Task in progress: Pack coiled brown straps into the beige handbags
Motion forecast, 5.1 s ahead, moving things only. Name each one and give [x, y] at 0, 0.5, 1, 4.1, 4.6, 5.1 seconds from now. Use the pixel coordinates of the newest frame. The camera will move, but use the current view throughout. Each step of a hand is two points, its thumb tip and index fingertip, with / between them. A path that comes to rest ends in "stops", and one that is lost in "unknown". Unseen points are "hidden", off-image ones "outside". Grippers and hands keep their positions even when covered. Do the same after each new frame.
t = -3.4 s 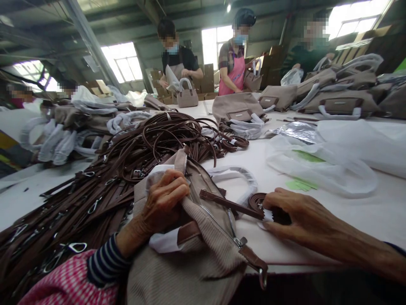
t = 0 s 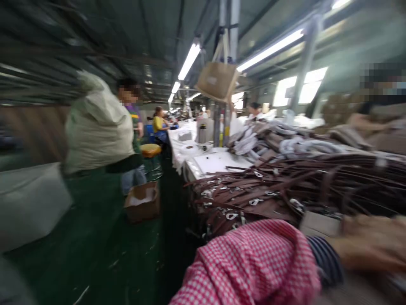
beige handbag with wrapped handles: hidden hidden hidden hidden [380, 58] outside

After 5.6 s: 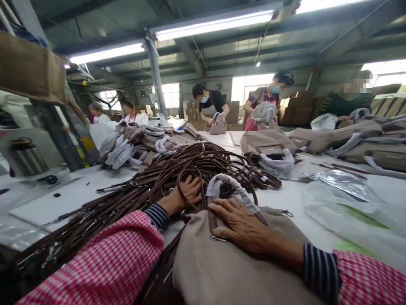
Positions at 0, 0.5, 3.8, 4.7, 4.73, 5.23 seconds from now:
beige handbag with wrapped handles: [235, 258] [248, 266] hidden [226, 247] [226, 247] [258, 259]
left hand: [201, 196]/[205, 184] [188, 241]/[177, 256] [181, 157]/[176, 162] [221, 186]/[223, 184] [221, 186]/[223, 184] [316, 253]/[296, 213]
right hand: [213, 232]/[207, 207] [213, 227]/[217, 204] unknown

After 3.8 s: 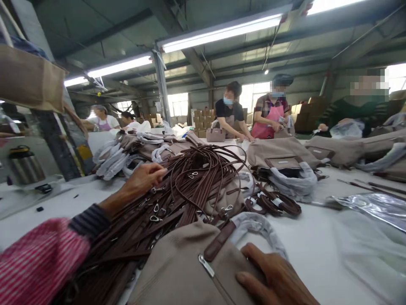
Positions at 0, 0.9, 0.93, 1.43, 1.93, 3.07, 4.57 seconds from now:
beige handbag with wrapped handles: hidden outside outside outside outside [231, 304] outside
left hand: [170, 172]/[166, 178] [219, 211]/[223, 208] [219, 211]/[222, 208] unknown

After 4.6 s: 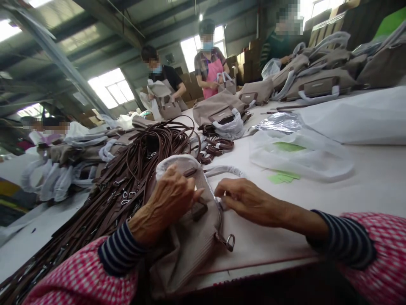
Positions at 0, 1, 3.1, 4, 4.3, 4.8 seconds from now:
beige handbag with wrapped handles: [189, 225] [196, 225] [193, 224] [194, 230] [191, 228] [188, 234]
left hand: [202, 188]/[189, 190] [194, 165]/[190, 159] [199, 193]/[208, 191] [201, 213]/[197, 214] [187, 202]/[182, 213] [190, 184]/[191, 187]
right hand: [224, 199]/[217, 201] [199, 187]/[201, 192] [219, 195]/[205, 190] [209, 192]/[211, 196] [209, 193]/[205, 194] [201, 186]/[200, 186]

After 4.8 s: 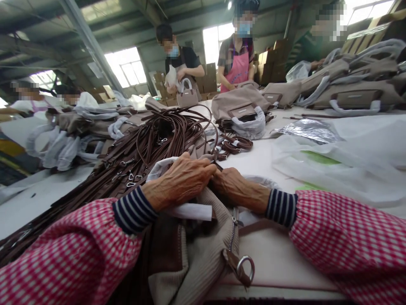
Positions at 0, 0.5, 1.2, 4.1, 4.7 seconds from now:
beige handbag with wrapped handles: [197, 233] [196, 231] [203, 219] hidden [224, 214]
small green tag: hidden hidden hidden [306, 187] [221, 185]
left hand: [207, 179]/[206, 183] [199, 176]/[201, 180] [199, 175]/[202, 172] unknown

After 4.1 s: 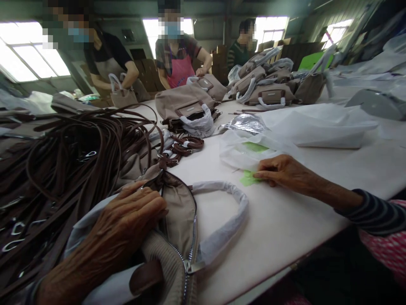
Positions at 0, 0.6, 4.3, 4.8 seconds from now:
beige handbag with wrapped handles: hidden [165, 242] [186, 266] [185, 256]
small green tag: [249, 177] [167, 200] hidden hidden
right hand: [255, 175]/[264, 182] [168, 198]/[171, 204] [205, 214]/[195, 216] [203, 225]/[198, 224]

